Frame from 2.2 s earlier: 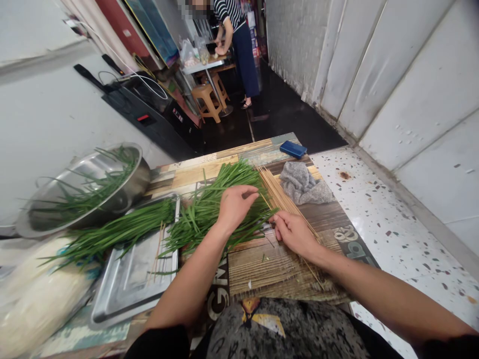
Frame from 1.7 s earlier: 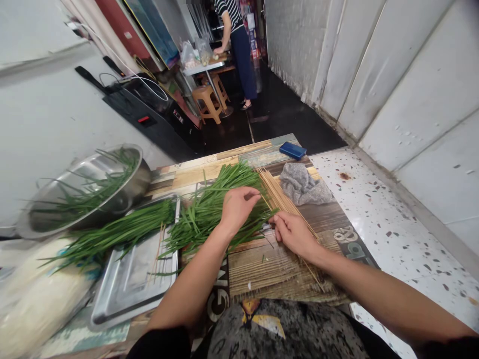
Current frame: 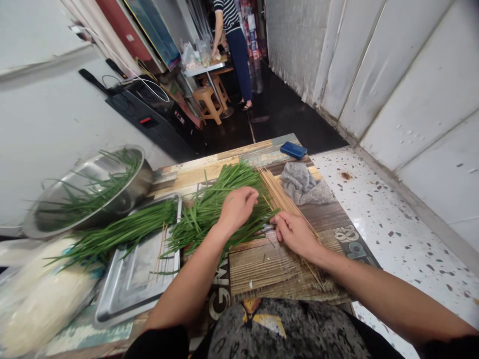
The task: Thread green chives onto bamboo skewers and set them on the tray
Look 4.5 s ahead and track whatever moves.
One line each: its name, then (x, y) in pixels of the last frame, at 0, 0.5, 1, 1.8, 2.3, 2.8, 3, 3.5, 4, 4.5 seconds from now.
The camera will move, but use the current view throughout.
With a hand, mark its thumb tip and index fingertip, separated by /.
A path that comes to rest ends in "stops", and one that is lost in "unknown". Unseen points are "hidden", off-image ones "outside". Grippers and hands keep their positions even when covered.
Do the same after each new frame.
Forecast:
left hand: (257, 194)/(258, 202) (258, 193)/(257, 205) (257, 193)/(257, 206) (256, 193)/(258, 199) (257, 195)/(259, 196) (257, 195)/(259, 194) (257, 195)/(259, 195) (258, 197)/(261, 195) (268, 213)/(271, 213) (258, 203)/(258, 202)

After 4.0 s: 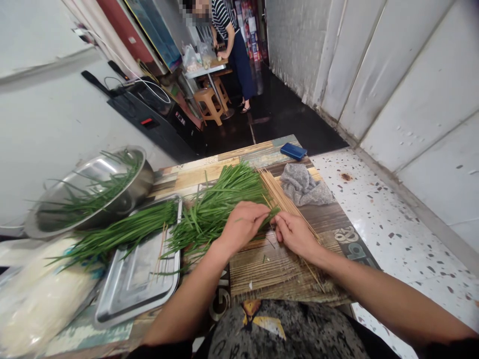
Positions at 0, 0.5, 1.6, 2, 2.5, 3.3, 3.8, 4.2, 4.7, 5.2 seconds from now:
left hand: (268, 214)/(271, 214) (258, 203)/(258, 202) (255, 194)/(255, 196) (259, 195)/(262, 195) (259, 196)/(262, 196) (255, 197)/(255, 197) (256, 196)/(256, 196) (259, 192)/(261, 194) (261, 194)/(263, 196) (267, 207)/(272, 209)

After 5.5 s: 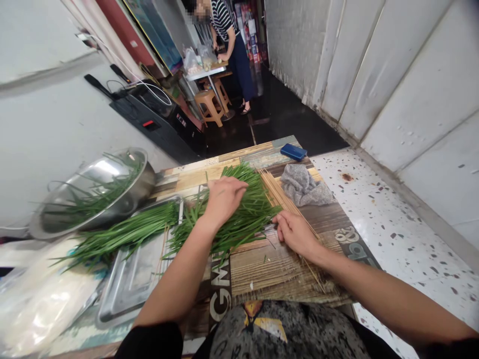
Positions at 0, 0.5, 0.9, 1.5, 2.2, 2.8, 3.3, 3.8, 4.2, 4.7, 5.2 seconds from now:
left hand: (244, 188)/(248, 187) (253, 189)/(251, 194) (255, 191)/(254, 195) (258, 197)/(260, 196) (259, 196)/(261, 196) (264, 207)/(270, 209) (258, 199)/(258, 199) (257, 195)/(259, 193) (258, 196)/(259, 195) (259, 196)/(261, 195) (261, 201)/(265, 200)

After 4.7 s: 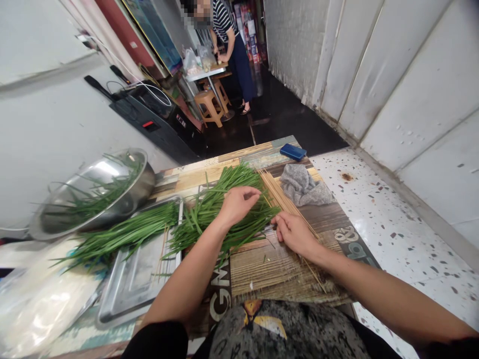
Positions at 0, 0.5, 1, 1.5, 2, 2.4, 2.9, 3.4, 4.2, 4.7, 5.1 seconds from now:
left hand: (259, 196)/(261, 195) (261, 201)/(265, 201) (254, 194)/(255, 197) (259, 199)/(259, 202) (239, 187)/(245, 179) (252, 192)/(259, 186) (258, 203)/(256, 203) (254, 193)/(254, 195) (255, 192)/(253, 194) (249, 190)/(251, 190) (251, 191)/(254, 188)

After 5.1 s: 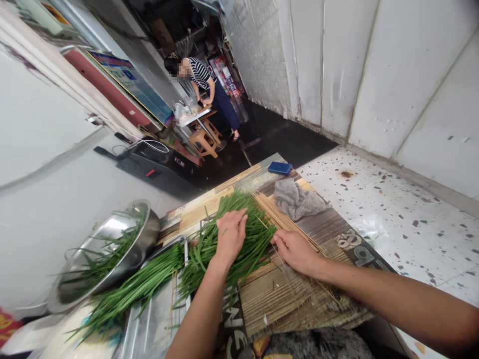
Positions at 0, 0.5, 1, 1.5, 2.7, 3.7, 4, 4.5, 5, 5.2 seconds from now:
bamboo skewer with green chives: (267, 233) (267, 234) (267, 235) (267, 234) (267, 232) (267, 233) (267, 232) (268, 231) (265, 229) (268, 218)
left hand: (245, 216)/(249, 212) (251, 219)/(252, 217) (252, 219)/(253, 217) (251, 220)/(254, 218) (252, 219)/(255, 217) (252, 220)/(257, 217) (253, 220)/(258, 218) (261, 226)/(265, 224) (257, 238)/(260, 230) (248, 243)/(250, 236)
right hand: (277, 238)/(271, 246) (276, 238)/(271, 246) (277, 238)/(271, 246) (276, 238)/(272, 246) (276, 238)/(272, 247) (276, 238)/(271, 246) (276, 237)/(272, 246) (276, 236)/(271, 245) (275, 231)/(273, 242) (286, 211)/(283, 219)

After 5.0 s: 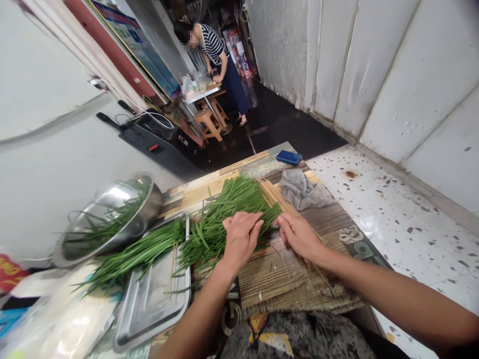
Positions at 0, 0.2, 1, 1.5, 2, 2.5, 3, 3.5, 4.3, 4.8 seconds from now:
bamboo skewer with green chives: (269, 215) (275, 204) (237, 210) (274, 250) (280, 244) (277, 236) (278, 233) stops
left hand: (262, 222)/(264, 215) (251, 227)/(253, 220) (234, 252)/(183, 208) (231, 273)/(238, 268) (239, 284)/(250, 256) (277, 215)/(272, 211) (271, 207)/(273, 208) (274, 207)/(279, 207) (272, 204)/(276, 201) (270, 202)/(275, 207)
right hand: (279, 218)/(276, 228) (295, 200)/(290, 207) (259, 215)/(257, 213) (300, 243)/(302, 249) (306, 232)/(305, 232) (299, 217)/(300, 221) (299, 217)/(298, 221) (296, 218)/(296, 224) stops

